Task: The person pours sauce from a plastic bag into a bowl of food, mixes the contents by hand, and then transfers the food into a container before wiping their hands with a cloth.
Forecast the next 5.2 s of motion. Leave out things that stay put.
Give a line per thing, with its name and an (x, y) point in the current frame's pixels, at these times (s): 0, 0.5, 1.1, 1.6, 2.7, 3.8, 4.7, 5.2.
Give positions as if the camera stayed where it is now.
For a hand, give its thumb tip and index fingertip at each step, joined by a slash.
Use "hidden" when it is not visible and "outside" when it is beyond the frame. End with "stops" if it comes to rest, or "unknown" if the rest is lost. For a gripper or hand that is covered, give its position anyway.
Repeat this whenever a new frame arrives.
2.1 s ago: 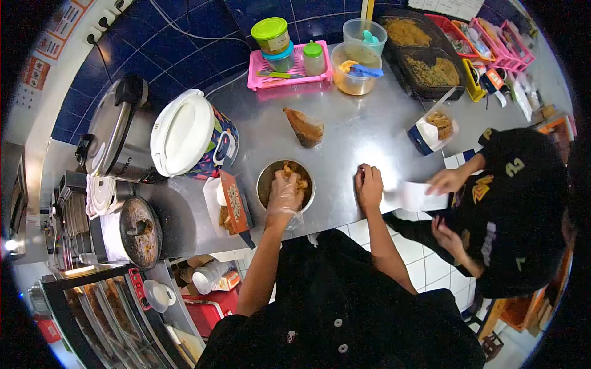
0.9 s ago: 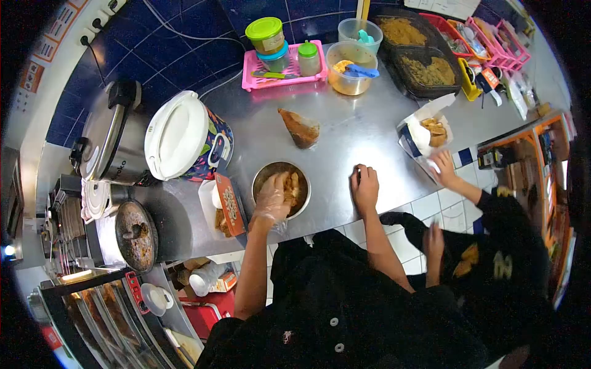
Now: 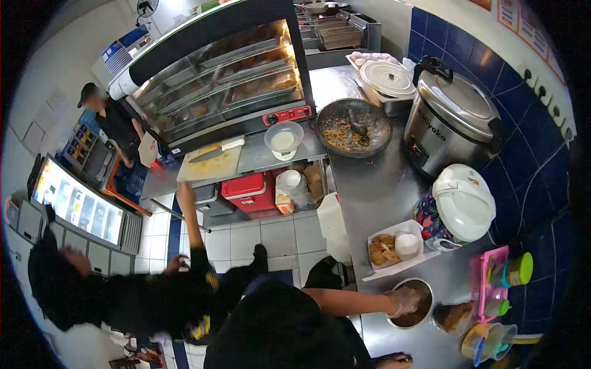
sauced fried chicken pieces: (416, 304) (414, 304) (412, 303) (408, 308) (411, 309) (411, 306) (401, 304) (403, 302)
left hand: (403, 310)/(408, 307) (411, 310)/(414, 307) (408, 308)/(404, 306) (426, 303)/(415, 295) (429, 264)/(431, 291) (407, 309)/(412, 303) (415, 297)/(416, 291) (397, 305)/(416, 295)

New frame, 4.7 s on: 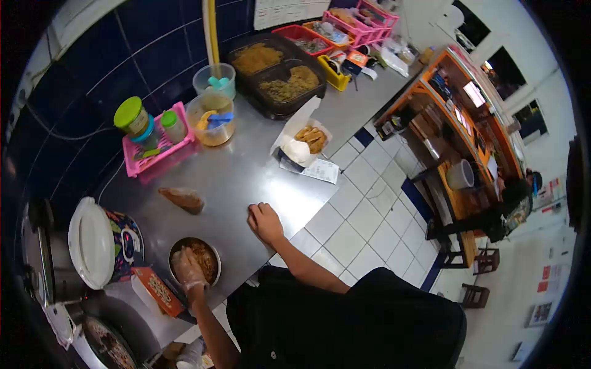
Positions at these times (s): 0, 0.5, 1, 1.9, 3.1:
left hand: (188, 252)/(184, 252) (205, 264)/(187, 250) (191, 248)/(188, 253) (204, 254)/(192, 247) (195, 240)/(187, 238)
right hand: (251, 216)/(252, 209) (251, 215)/(252, 208) (252, 216)/(253, 209) (251, 215)/(250, 209) (109, 267)/(123, 268)

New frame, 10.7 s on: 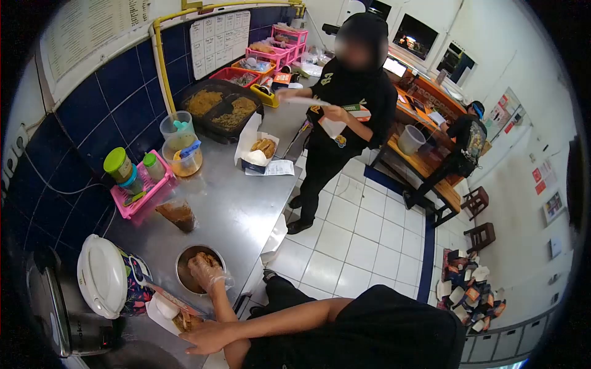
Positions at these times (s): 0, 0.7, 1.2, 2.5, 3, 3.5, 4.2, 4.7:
right hand: (190, 352)/(183, 336) (187, 350)/(181, 333) (206, 264)/(201, 255) unknown

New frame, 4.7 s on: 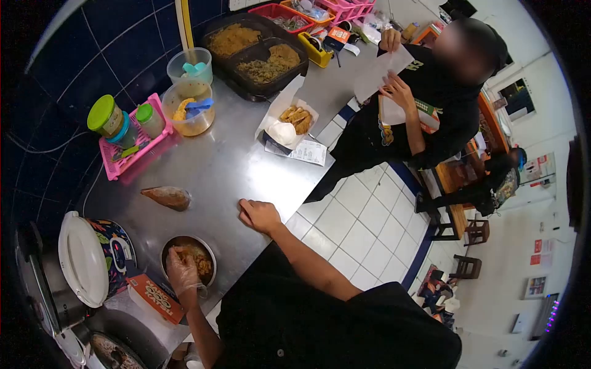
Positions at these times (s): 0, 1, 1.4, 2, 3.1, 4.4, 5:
left hand: (186, 255)/(176, 249) (177, 253)/(172, 250) (204, 261)/(190, 247) (195, 262)/(183, 247) (187, 268)/(180, 251) (195, 270)/(185, 251) (187, 264)/(178, 252)

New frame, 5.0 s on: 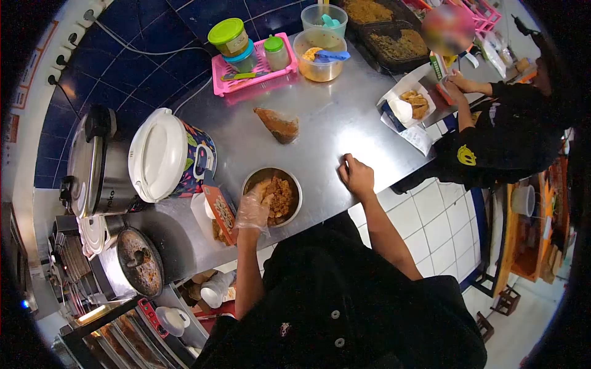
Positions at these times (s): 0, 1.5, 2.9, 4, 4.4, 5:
stainless steel bowl: (272, 196) (272, 196) (272, 196) (313, 162) (340, 111) (338, 115)
sauced fried chicken pieces: (279, 197) (278, 195) (279, 193) (311, 161) (346, 109) (341, 122)
left hand: (270, 193)/(266, 178) (268, 201)/(265, 189) (284, 211)/(268, 181) (208, 216)/(189, 195) (209, 217)/(191, 198) (199, 218)/(183, 199)
right hand: (342, 164)/(347, 160) (342, 165)/(348, 161) (335, 175)/(337, 163) (347, 168)/(345, 161) (367, 121)/(370, 109) (363, 130)/(368, 102)

